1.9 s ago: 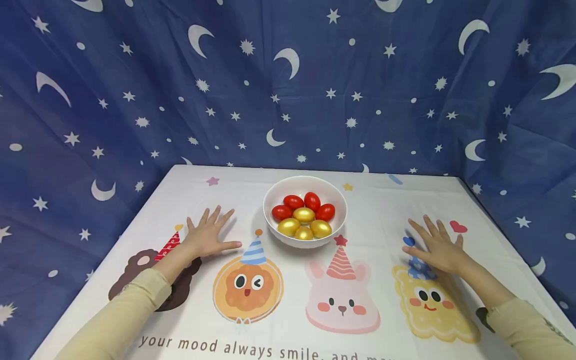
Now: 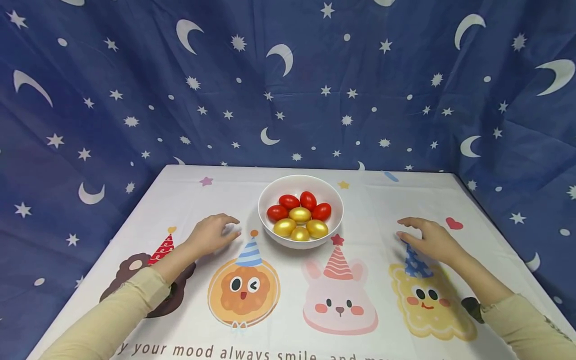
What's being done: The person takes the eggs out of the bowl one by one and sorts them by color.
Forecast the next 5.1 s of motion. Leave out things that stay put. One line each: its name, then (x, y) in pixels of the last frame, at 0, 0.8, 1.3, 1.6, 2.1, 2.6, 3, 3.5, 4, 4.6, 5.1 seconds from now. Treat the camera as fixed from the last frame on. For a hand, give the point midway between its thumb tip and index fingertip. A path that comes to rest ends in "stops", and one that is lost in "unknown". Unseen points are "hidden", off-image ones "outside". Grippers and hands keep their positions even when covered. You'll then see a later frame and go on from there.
golden egg: (317, 228) (317, 228) (317, 228) (317, 228) (317, 228) (317, 228) (313, 228) (313, 228) (314, 225) (313, 219) (321, 206)
left hand: (239, 228) (249, 208) (253, 200) (256, 198) (259, 200) stops
right hand: (397, 229) (366, 226) (344, 220) (330, 218) (313, 215) (309, 222) (308, 230) (308, 231) (309, 229) (309, 219) (316, 207)

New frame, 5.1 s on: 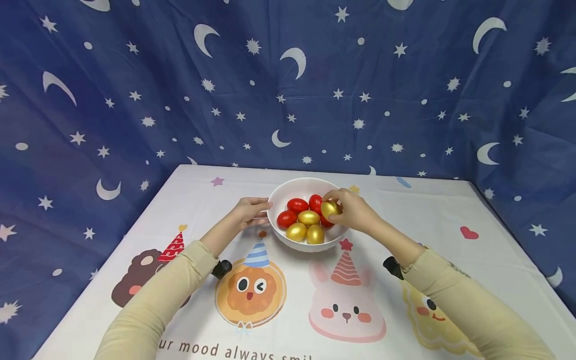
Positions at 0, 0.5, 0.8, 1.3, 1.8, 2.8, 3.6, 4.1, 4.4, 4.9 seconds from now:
golden egg: (330, 209) (344, 205) (354, 204) (366, 202) (362, 206) (359, 214) stops
right hand: (325, 210) (338, 206) (349, 203) (362, 199) (358, 202) (352, 207) (352, 208) (349, 206) (352, 205) (356, 200)

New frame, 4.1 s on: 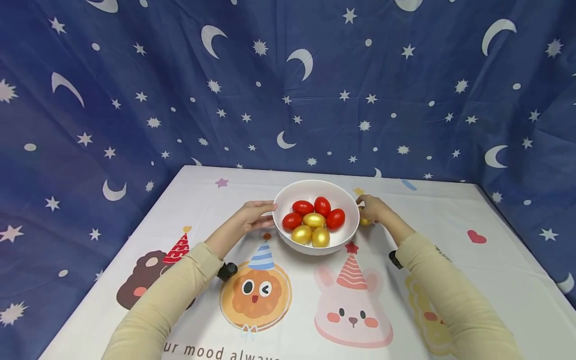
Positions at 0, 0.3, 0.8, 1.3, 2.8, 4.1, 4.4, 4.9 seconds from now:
golden egg: (320, 238) (320, 238) (320, 238) (320, 238) (320, 238) (325, 223) (331, 222) (337, 223)
right hand: (355, 209) (358, 207) (362, 202) (355, 201) (317, 233) (321, 224) (325, 223) (333, 224)

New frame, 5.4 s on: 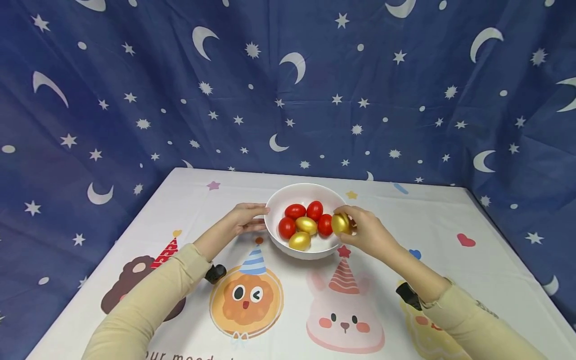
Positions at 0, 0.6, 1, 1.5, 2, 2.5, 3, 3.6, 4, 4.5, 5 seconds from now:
golden egg: (341, 224) (350, 229) (360, 233) (373, 234) (381, 231) (378, 222) (374, 222) stops
right hand: (335, 226) (348, 230) (361, 232) (369, 233) (378, 228) (375, 221) (370, 220) stops

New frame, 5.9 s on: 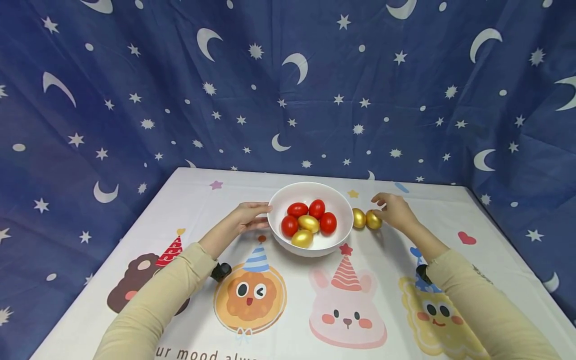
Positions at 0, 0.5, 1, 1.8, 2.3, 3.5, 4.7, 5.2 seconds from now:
right hand: (371, 207) (364, 202) (351, 203) (321, 221) (309, 229) (299, 245) (299, 238) (302, 231)

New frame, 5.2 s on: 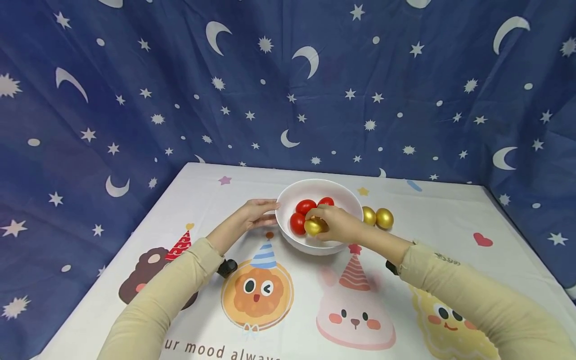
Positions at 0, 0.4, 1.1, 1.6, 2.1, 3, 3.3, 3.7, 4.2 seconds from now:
golden egg: (315, 226) (316, 226) (329, 224) (339, 228) (358, 235) (395, 235) (402, 233) (410, 229) (413, 223)
right hand: (310, 230) (311, 229) (323, 227) (334, 229) (352, 236) (389, 234) (395, 231) (403, 226) (408, 221)

